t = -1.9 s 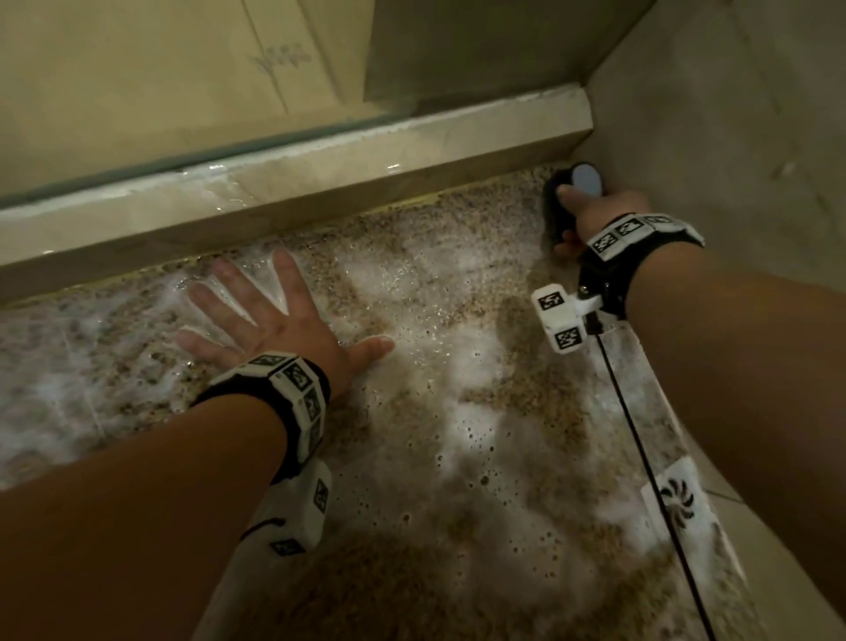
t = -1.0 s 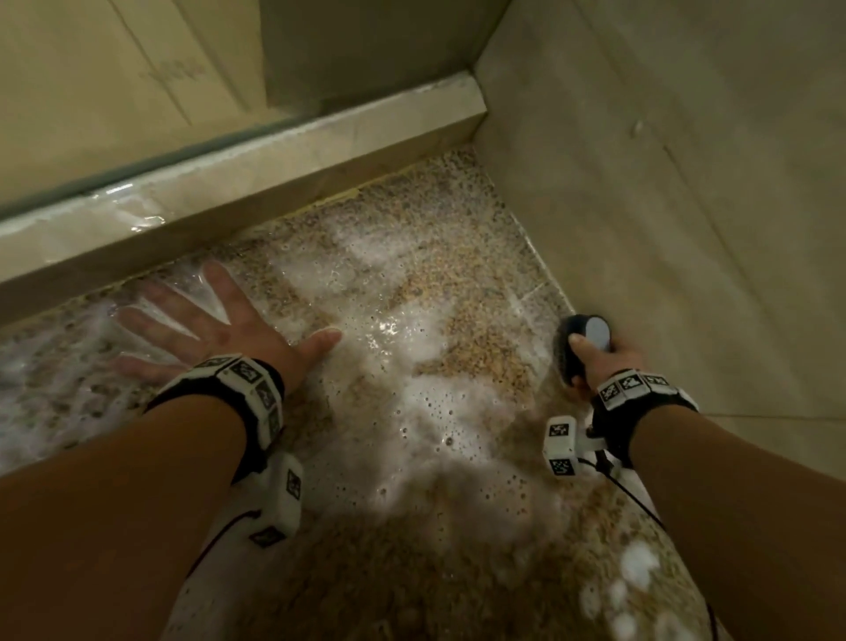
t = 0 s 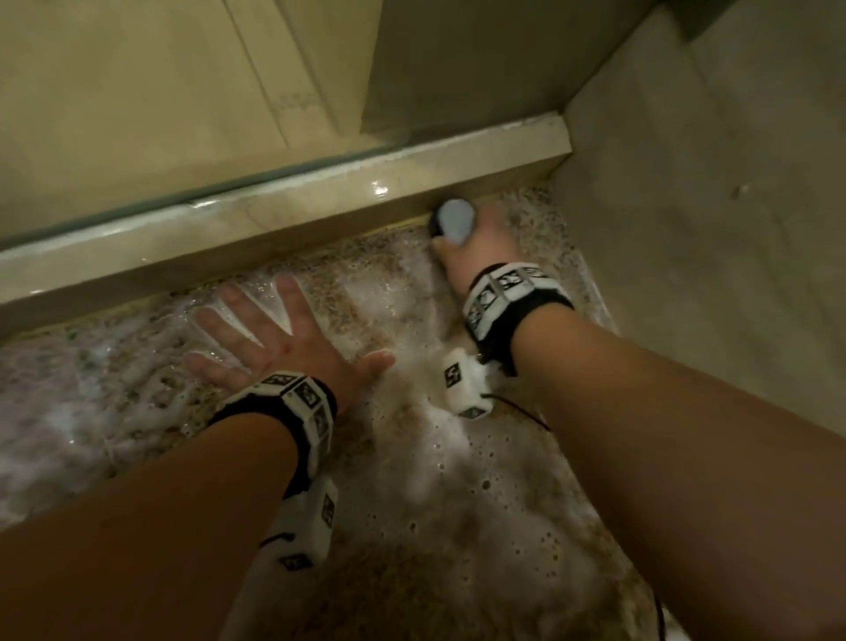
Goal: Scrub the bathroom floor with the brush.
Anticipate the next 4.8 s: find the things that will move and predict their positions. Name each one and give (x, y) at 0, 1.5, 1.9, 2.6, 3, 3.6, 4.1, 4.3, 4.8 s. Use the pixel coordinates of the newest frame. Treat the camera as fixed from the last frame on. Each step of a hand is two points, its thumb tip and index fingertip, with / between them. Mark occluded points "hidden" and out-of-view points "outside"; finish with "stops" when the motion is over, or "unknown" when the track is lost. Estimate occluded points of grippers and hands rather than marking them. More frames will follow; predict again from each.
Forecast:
black and gray scrub brush: (455, 227) (574, 437) (478, 420) (669, 467) (566, 282) (608, 388) (674, 557) (551, 458) (612, 514)
left hand: (401, 343)/(273, 277) (401, 364)/(289, 279) (406, 365)/(290, 280) (406, 363)/(290, 280) (408, 356)/(289, 277) (410, 365)/(289, 284) (404, 369)/(293, 281) (402, 371)/(292, 280) (392, 377)/(288, 284)
right hand: (437, 235)/(471, 218) (559, 431)/(596, 427) (463, 429)/(495, 396) (669, 467)/(683, 454) (556, 273)/(561, 283) (591, 381)/(601, 386) (661, 534)/(673, 561) (534, 454)/(551, 455) (596, 501)/(634, 511)

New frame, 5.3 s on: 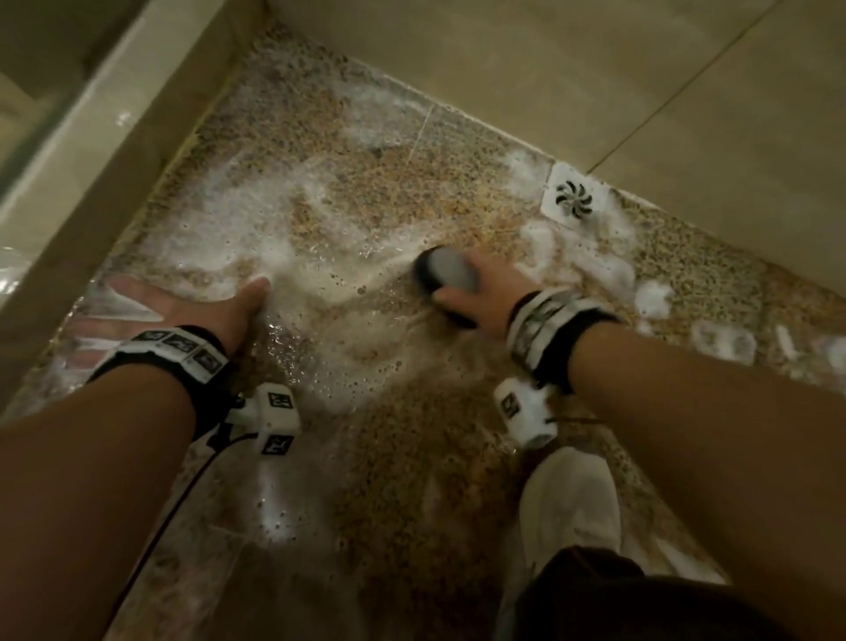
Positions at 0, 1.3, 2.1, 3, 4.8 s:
black and gray scrub brush: (449, 280) (565, 248) (400, 376) (473, 240) (264, 313)
left hand: (271, 280)/(119, 281) (270, 274)/(114, 273) (270, 269)/(109, 278) (266, 282)/(118, 285) outside
right hand: (435, 291)/(455, 257) (545, 254)/(576, 237) (397, 401)/(389, 347) (454, 247)/(491, 227) (255, 350)/(267, 308)

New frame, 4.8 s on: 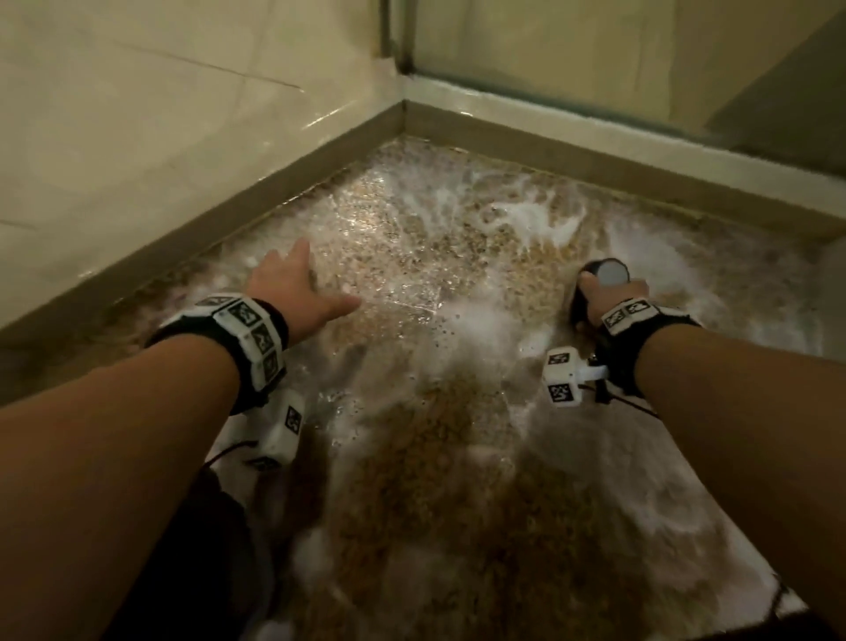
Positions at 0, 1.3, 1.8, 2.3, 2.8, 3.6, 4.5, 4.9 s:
black and gray scrub brush: (599, 289) (472, 239) (471, 227) (473, 229) (475, 230) (401, 271) (508, 302) (438, 332)
left hand: (359, 298)/(299, 237) (315, 360)/(246, 282) (241, 405)/(141, 354) (205, 378)/(136, 342) (149, 363)/(63, 362) (146, 336)/(75, 356) (144, 336)/(68, 355) (283, 324)/(202, 321)
right hand: (571, 290)/(597, 291) (450, 230)/(498, 223) (446, 211)/(484, 239) unknown

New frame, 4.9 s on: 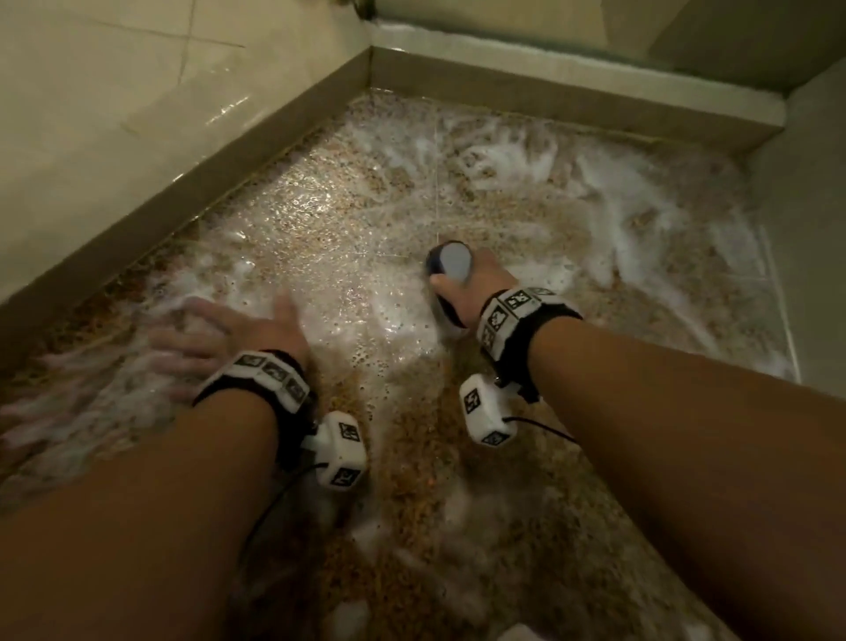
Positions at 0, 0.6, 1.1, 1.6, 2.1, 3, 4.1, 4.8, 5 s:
black and gray scrub brush: (449, 278) (530, 267) (698, 325) (575, 245) (636, 290) (628, 356) (653, 360) (469, 327) (446, 334)
left hand: (291, 292)/(196, 305) (410, 304)/(286, 295) (421, 311)/(296, 292) (419, 305)/(293, 292) (397, 320)/(300, 295) (415, 342)/(299, 296) (422, 351)/(307, 289) (378, 331)/(295, 298) (281, 317)/(196, 295)
right hand: (434, 274)/(476, 254) (510, 264)/(527, 268) (680, 310)/(675, 318) (560, 236)/(565, 247) (624, 284)/(622, 293) (619, 346)/(650, 345) (646, 355)/(675, 353) (451, 332)/(483, 313) (432, 341)/(464, 323)

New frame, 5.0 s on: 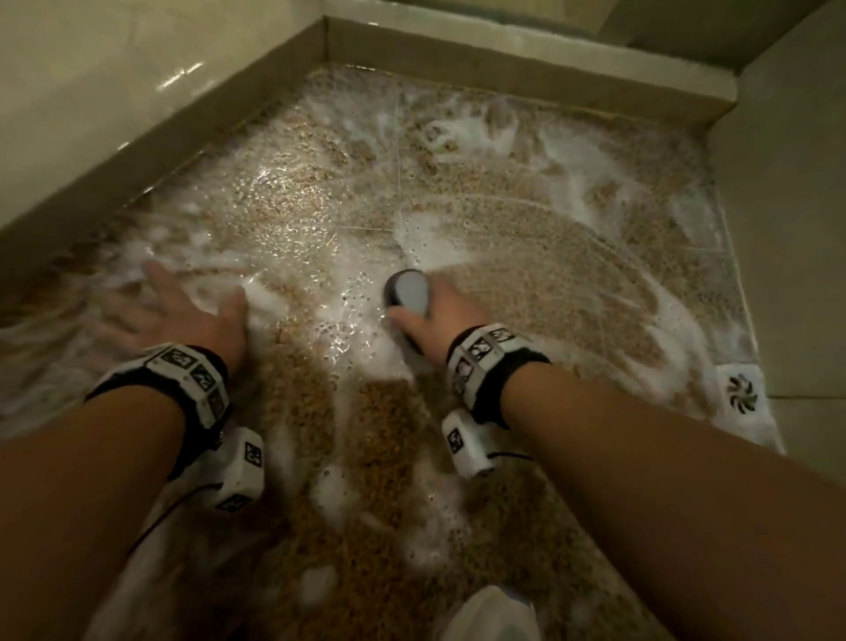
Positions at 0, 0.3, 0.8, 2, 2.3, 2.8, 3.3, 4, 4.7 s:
black and gray scrub brush: (407, 304) (572, 300) (299, 310) (64, 369) (65, 329) (81, 321) outside outside (142, 221)
left hand: (238, 288)/(148, 268) (178, 306)/(67, 316) (192, 310)/(71, 319) (15, 457)/outside outside outside outside outside outside
right hand: (392, 309)/(426, 293) (552, 285)/(574, 312) (283, 319)/(317, 296) (58, 392)/(84, 334) (17, 353)/(76, 291) (45, 341)/(85, 284) outside/(3, 344) outside (113, 216)/(167, 202)

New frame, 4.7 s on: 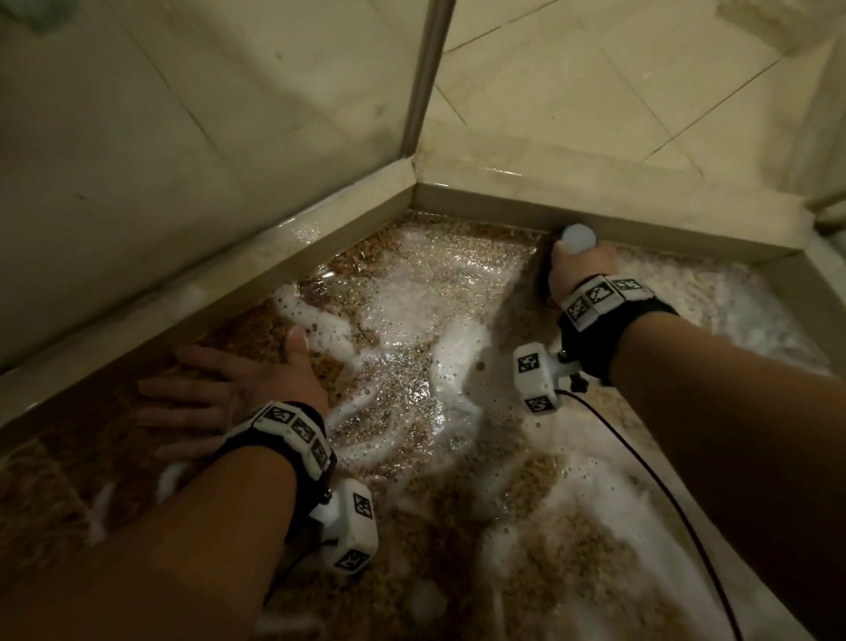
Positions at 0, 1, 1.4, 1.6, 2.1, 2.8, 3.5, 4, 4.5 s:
black and gray scrub brush: (568, 255) (455, 236) (528, 244) (589, 256) (462, 231) (609, 262) (633, 288) (373, 307) (359, 286)
right hand: (568, 242)/(590, 258) (448, 227)/(470, 248) (511, 242)/(539, 243) (590, 252)/(602, 265) (457, 229)/(485, 222) (614, 258)/(626, 270) (630, 290)/(638, 310) (383, 310)/(396, 331) (364, 286)/(377, 305)

